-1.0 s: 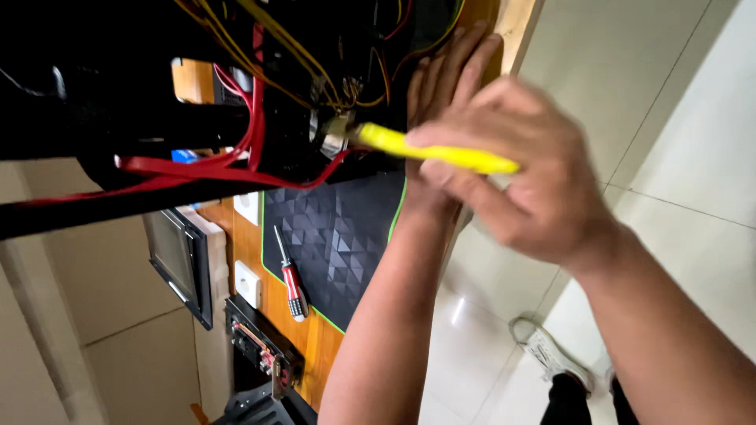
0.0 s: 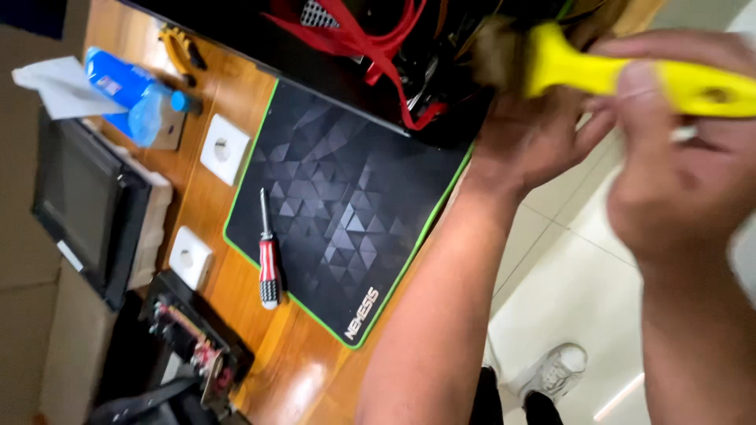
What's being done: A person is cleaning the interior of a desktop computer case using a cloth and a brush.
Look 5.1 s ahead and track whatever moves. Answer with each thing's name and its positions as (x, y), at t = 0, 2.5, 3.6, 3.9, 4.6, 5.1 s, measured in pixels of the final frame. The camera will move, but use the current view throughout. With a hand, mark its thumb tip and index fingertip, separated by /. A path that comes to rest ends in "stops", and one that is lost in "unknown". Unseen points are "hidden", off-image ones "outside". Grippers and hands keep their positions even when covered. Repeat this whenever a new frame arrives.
yellow-handled paintbrush: (597, 73) outside outside outside outside (567, 70)
left hand: (603, 102)/(593, 56) (585, 95)/(584, 34) (563, 133)/(529, 77) (560, 133)/(529, 76) (574, 133)/(537, 79) (550, 143)/(509, 116)
right hand: (622, 67)/(597, 61) outside outside outside outside (624, 57)/(603, 49)

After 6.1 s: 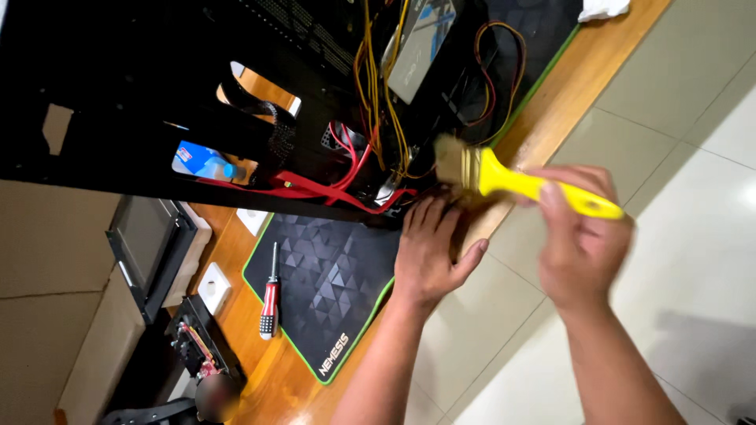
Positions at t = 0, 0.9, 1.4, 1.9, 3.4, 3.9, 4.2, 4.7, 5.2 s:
yellow-handled paintbrush: (517, 183) (481, 142) (488, 196) (607, 79) outside outside outside hidden outside
crumpled white tissue: (604, 8) (604, 8) (604, 8) (604, 8) (604, 8) (604, 8) (604, 8) outside outside
right hand: (536, 188)/(521, 189) (497, 154)/(494, 134) (521, 200)/(503, 193) (664, 81)/(634, 82) outside outside outside unknown

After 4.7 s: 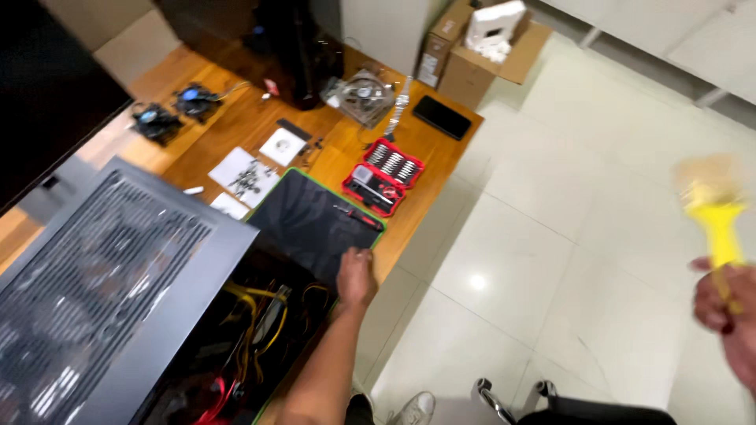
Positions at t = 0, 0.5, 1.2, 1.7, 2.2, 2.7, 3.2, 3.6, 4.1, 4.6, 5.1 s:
yellow-handled paintbrush: (721, 236) (588, 286) (674, 328) (651, 295) (601, 325) (605, 293) (345, 196) (306, 203) stops
crumpled white tissue: (360, 253) (598, 302) (651, 351) (580, 339) (602, 348) (466, 350) (334, 347) (338, 313) (202, 204) (263, 383) outside
left hand: (365, 267)/(371, 258) (578, 297)/(591, 291) (633, 345)/(654, 345) (569, 334)/(591, 334) (589, 334)/(612, 339) (462, 329)/(478, 337) (354, 342)/(350, 346) (338, 303)/(344, 304) (187, 195)/(165, 176) (255, 383)/(244, 381) outside
right hand: (719, 272)/(694, 271) (588, 337)/(578, 344) (694, 377)/(678, 383) (646, 353)/(629, 352) (604, 358)/(599, 361) (627, 320)/(621, 329) (370, 208)/(364, 193) (328, 220)/(315, 201) (250, 115)/(233, 114) (272, 369)/(264, 347) outside

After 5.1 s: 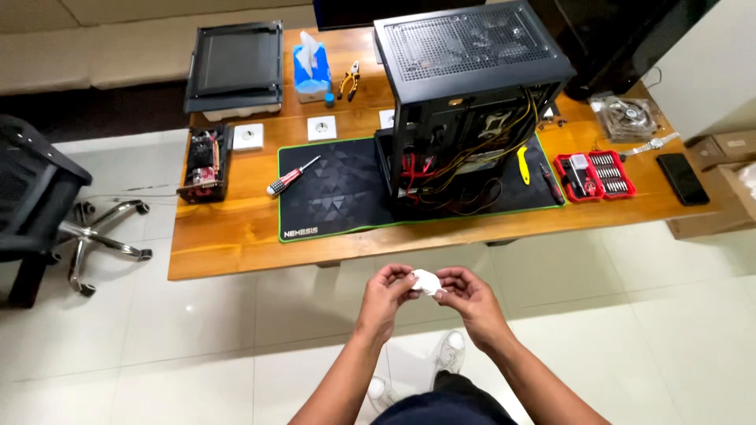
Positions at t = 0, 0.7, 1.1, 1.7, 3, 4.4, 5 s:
crumpled white tissue: (425, 282) (422, 315) (450, 283) hidden hidden hidden (459, 190)
left hand: (416, 277)/(411, 273) (424, 315)/(421, 310) (435, 279)/(434, 274) (351, 230)/(343, 229) (401, 237)/(397, 224) stops
right hand: (435, 296)/(438, 277) (432, 318)/(432, 316) (455, 283)/(461, 281) (470, 196)/(469, 190) (487, 217)/(488, 221) (459, 203)/(458, 196) (440, 199)/(457, 193)

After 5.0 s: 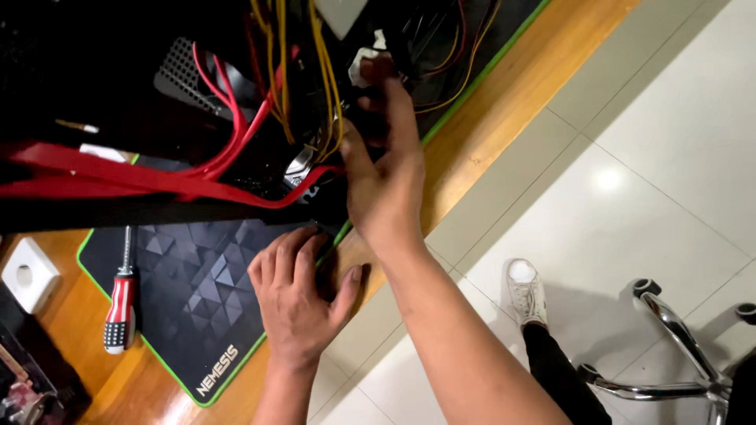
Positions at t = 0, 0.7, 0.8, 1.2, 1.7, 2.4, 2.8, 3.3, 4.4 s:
crumpled white tissue: (367, 63) (366, 38) (370, 29) (333, 51) (351, 29) outside outside outside outside
right hand: (348, 125)/(370, 75) (357, 120)/(366, 67) (351, 123)/(368, 62) (307, 137)/(317, 79) (325, 115)/(325, 64) (333, 99)/(331, 35) (331, 101)/(347, 12) (331, 80)/(343, 20) outside

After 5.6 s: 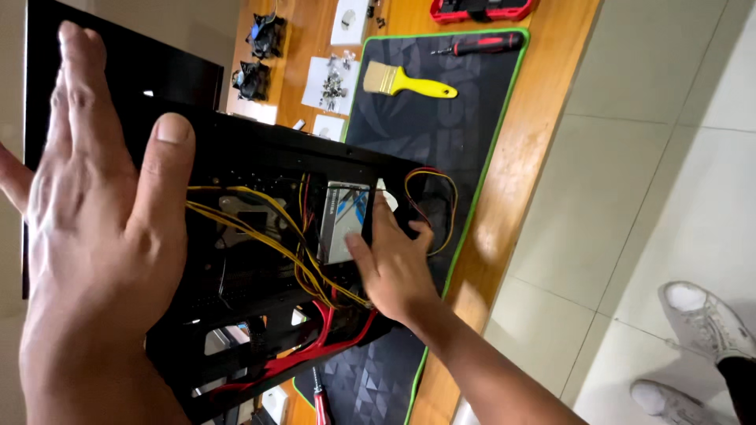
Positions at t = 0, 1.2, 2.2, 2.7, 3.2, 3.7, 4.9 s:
crumpled white tissue: (385, 197) (402, 206) (398, 254) (403, 254) (512, 62) outside hidden
left hand: (172, 121)/(77, 34) (153, 131)/(61, 37) (118, 112)/(39, 15) (111, 107)/(21, 39) (470, 276)/(457, 230) (663, 37)/(652, 1) outside
right hand: (352, 234)/(379, 194) (378, 234)/(373, 207) (404, 270)/(407, 246) (407, 242)/(409, 225) (528, 25)/(481, 39) outside unknown

